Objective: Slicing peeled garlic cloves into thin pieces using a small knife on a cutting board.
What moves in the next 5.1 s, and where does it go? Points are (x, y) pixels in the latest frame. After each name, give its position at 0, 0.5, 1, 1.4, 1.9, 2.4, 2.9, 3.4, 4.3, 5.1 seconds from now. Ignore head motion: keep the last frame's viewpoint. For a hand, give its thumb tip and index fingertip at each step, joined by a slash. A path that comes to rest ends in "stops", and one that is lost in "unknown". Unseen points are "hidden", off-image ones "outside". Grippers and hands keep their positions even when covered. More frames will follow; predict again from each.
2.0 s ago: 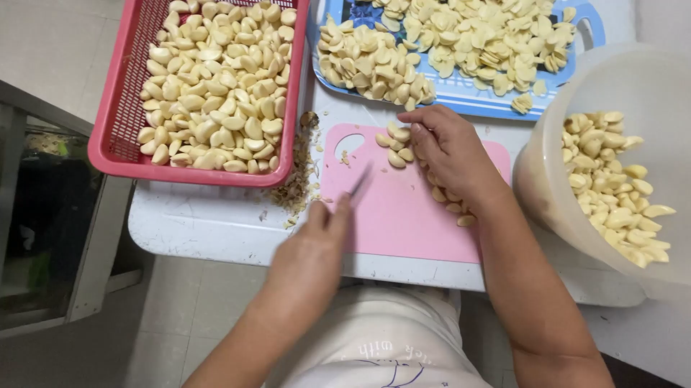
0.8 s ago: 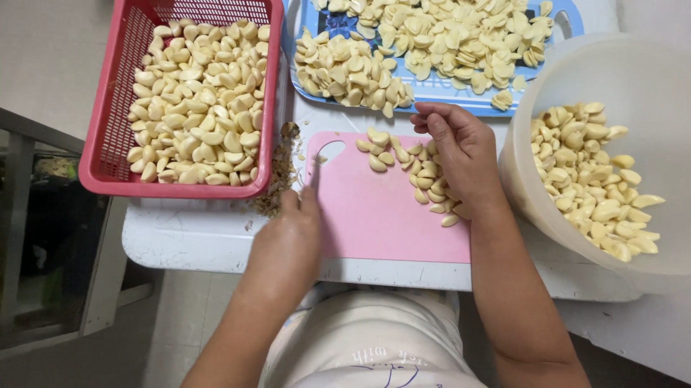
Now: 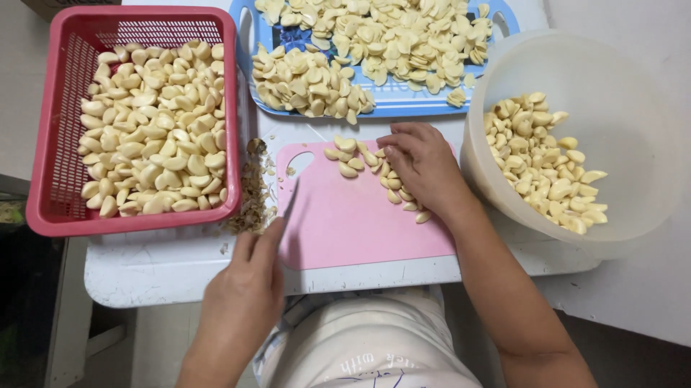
small paring knife: (287, 213) (334, 210) (363, 187) (350, 190) (335, 196) (342, 197) (365, 202) (368, 201) (298, 205) (264, 219)
peeled garlic clove: hidden hidden hidden (386, 199) (380, 202) (399, 195) (382, 211) (366, 220) (371, 165) (375, 167)
peeled garlic clove: hidden hidden (440, 172) (440, 172) (440, 172) (440, 172) (440, 172) (440, 172) (440, 172) (415, 175)
left hand: (276, 266)/(280, 223) (330, 230)/(323, 182) (362, 194)/(356, 145) (346, 204)/(340, 158) (327, 216)/(320, 177) (332, 218)/(340, 180) (371, 221)/(363, 177) (365, 224)/(363, 186) (294, 220)/(295, 195) (265, 229)/(258, 209)
right hand: (389, 149)/(380, 142) (378, 181)/(379, 173) (376, 215)/(374, 183) (390, 219)/(377, 175) (385, 213)/(376, 195) (413, 191)/(396, 176) (391, 206)/(378, 193) (374, 211)/(364, 198) (368, 154)/(361, 143) (418, 180)/(414, 164)

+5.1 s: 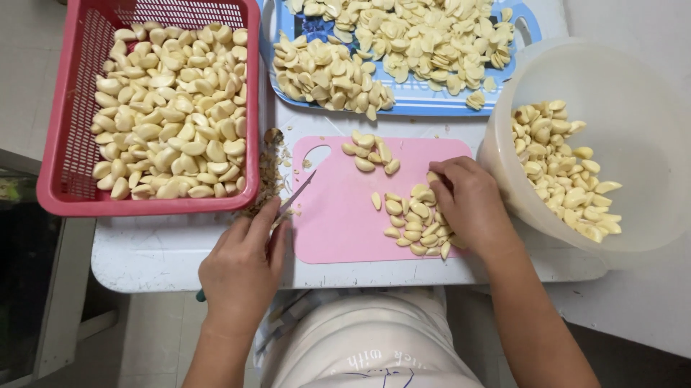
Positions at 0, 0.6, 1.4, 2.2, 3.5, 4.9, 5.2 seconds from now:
small paring knife: (281, 211) (358, 212) (363, 211) (334, 227) (356, 220) (344, 219) (344, 219)
peeled garlic clove: (433, 177) (378, 215) (375, 216) (370, 211) (355, 227) stops
left hand: (281, 222)/(275, 202) (366, 225)/(356, 227) (365, 228)/(349, 232) (332, 239)/(316, 248) (353, 234)/(334, 247) (345, 235)/(332, 238) (347, 233)/(326, 243)
right hand: (435, 181)/(432, 165) (379, 222)/(385, 171) (378, 223)/(384, 175) (377, 214)/(379, 179) (365, 228)/(365, 193) (364, 229)/(371, 192) (365, 227)/(375, 190)

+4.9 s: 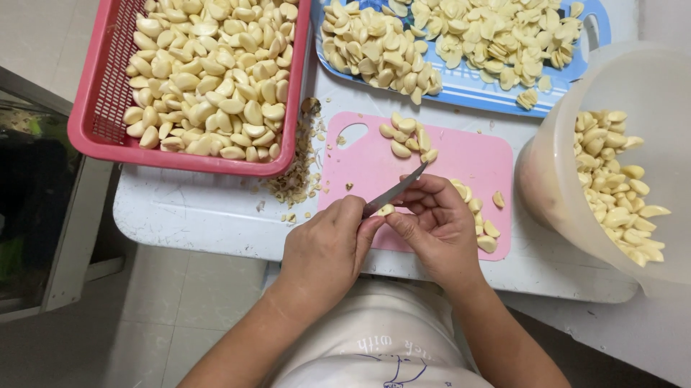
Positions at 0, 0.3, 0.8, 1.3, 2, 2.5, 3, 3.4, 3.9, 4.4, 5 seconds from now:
small paring knife: (378, 203) (380, 203) (377, 196) (392, 209) (389, 209) (354, 189) (347, 201) (374, 211) (343, 194) (313, 192) (328, 195)
peeled garlic clove: (385, 210) (390, 209) (395, 199) (398, 197) (395, 199) (391, 196) (382, 199) (381, 202) (384, 196) (419, 140) (425, 156)
left hand: (378, 220)/(362, 221) (382, 218)/(357, 225) (361, 216)/(379, 177) (374, 227)/(388, 195) (384, 216)/(395, 187) (346, 199)/(362, 172) (339, 217)/(345, 181) (363, 229)/(375, 196) (333, 210)/(346, 180) (305, 210)/(312, 187) (322, 210)/(323, 180)
right hand: (395, 217)/(409, 179) (397, 214)/(413, 178) (401, 202)/(412, 168) (404, 204)/(418, 171) (403, 204)/(420, 170) (399, 200)/(411, 165) (393, 200)/(395, 168) (387, 209)/(396, 177) (389, 203)/(401, 174) (426, 138)/(424, 119) (462, 187)/(452, 178)

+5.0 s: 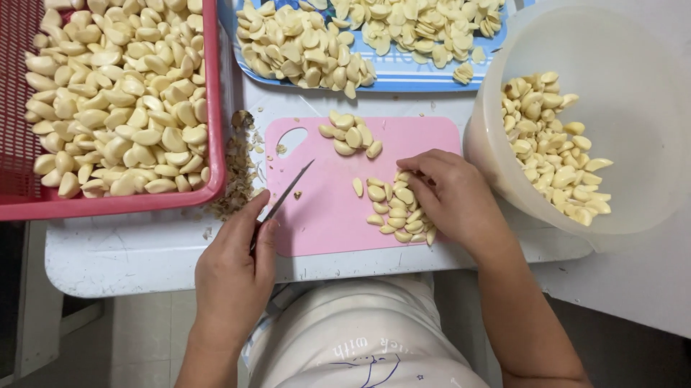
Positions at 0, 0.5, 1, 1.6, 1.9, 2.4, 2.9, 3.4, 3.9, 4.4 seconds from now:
small paring knife: (272, 211) (346, 218) (381, 218) (343, 213) (336, 209) (278, 201) (264, 202) (385, 227) (313, 216) (298, 215)
peeled garlic clove: (404, 176) (402, 183) (385, 195) (336, 215) (344, 220) (393, 203) (432, 190) (400, 198) (371, 139) (371, 141)
left hand: (268, 228)/(265, 197) (339, 235)/(350, 207) (371, 235)/(377, 197) (335, 239)/(331, 215) (328, 237)/(326, 216) (273, 220)/(268, 194) (258, 222)/(248, 197) (374, 244)/(376, 203) (312, 232)/(298, 194) (297, 230)/(281, 193)
right hand: (409, 176)/(399, 168) (408, 185)/(396, 167) (389, 196)/(378, 182) (343, 217)/(342, 206) (348, 227)/(350, 221) (431, 203)/(424, 204) (437, 196)/(431, 181) (409, 202)/(391, 189) (378, 143)/(372, 134) (403, 191)/(400, 181)

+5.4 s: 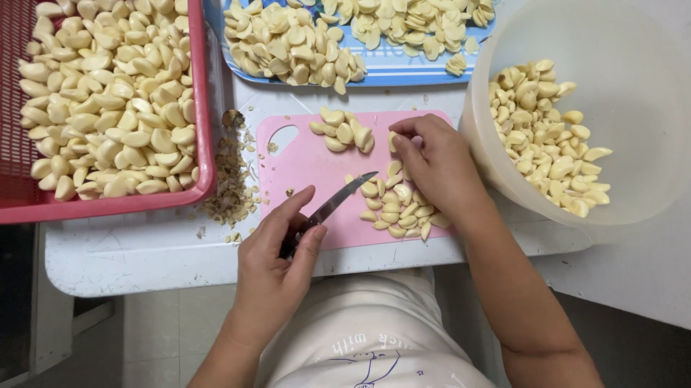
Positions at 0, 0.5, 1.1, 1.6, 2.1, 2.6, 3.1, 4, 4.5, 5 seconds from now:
small paring knife: (318, 216) (306, 212) (307, 212) (301, 210) (298, 212) (320, 217) (363, 189) (351, 140) (352, 150) (391, 209)
peeled garlic clove: hidden (370, 189) (401, 160) (383, 134) stops
peeled garlic clove: hidden hidden hidden hidden (406, 189) (408, 191) (361, 203) (355, 151) stops
pair of peeled garlic cloves: hidden hidden hidden hidden hidden hidden hidden hidden (413, 165) (402, 185)
left hand: (318, 231)/(309, 192) (304, 226)/(295, 189) (302, 232)/(292, 194) (298, 229)/(288, 191) (297, 227)/(286, 191) (318, 233)/(309, 195) (355, 210)/(355, 167) (345, 157)/(345, 146) (345, 166)/(346, 143) (384, 221)/(393, 183)
right hand: (398, 137)/(391, 131) (363, 195)/(367, 189) (408, 155)/(392, 146) (379, 130)/(376, 117) (411, 189)/(408, 178) (407, 195)/(402, 182) (358, 208)/(359, 180) (458, 189)/(439, 175) (409, 175)/(414, 160) (404, 184)/(394, 180)

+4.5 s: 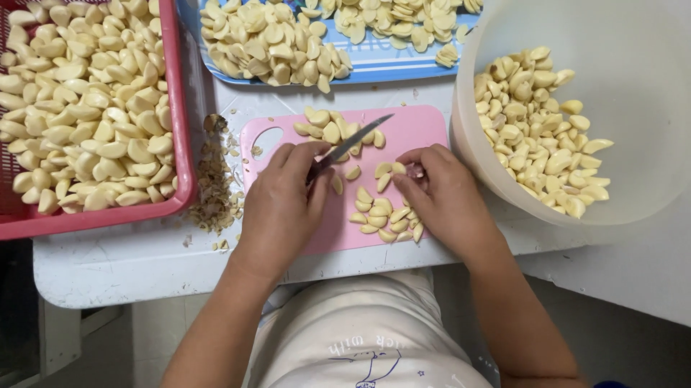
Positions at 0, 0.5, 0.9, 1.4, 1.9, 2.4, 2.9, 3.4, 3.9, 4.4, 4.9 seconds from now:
small paring knife: (333, 156) (368, 221) (356, 226) (330, 227) (295, 203) (231, 223) (185, 237) (177, 242) (194, 228) (210, 221) (218, 228)
pair of peeled garlic cloves: (399, 168) (386, 190) (371, 195) (349, 197) (323, 212) (310, 222) (232, 158) hidden hidden hidden hidden
left hand: (326, 174)/(325, 150) (361, 234)/(369, 194) (342, 244)/(351, 207) (318, 245)/(326, 211) (286, 228)/(291, 205) (222, 237)/(227, 208) (178, 263)/(182, 231) (168, 266)/(172, 237) (192, 241)/(196, 217) (211, 244)/(206, 215) (221, 246)/(215, 217)
right hand: (396, 179)/(400, 162) (388, 190)/(378, 185) (374, 196)/(365, 196) (350, 203)/(343, 205) (324, 212)/(317, 204) (315, 214)/(290, 196) (219, 125)/(194, 131) (118, 69)/(97, 29) (307, 211)/(284, 201) (373, 185)/(363, 176) (350, 185)/(353, 180)

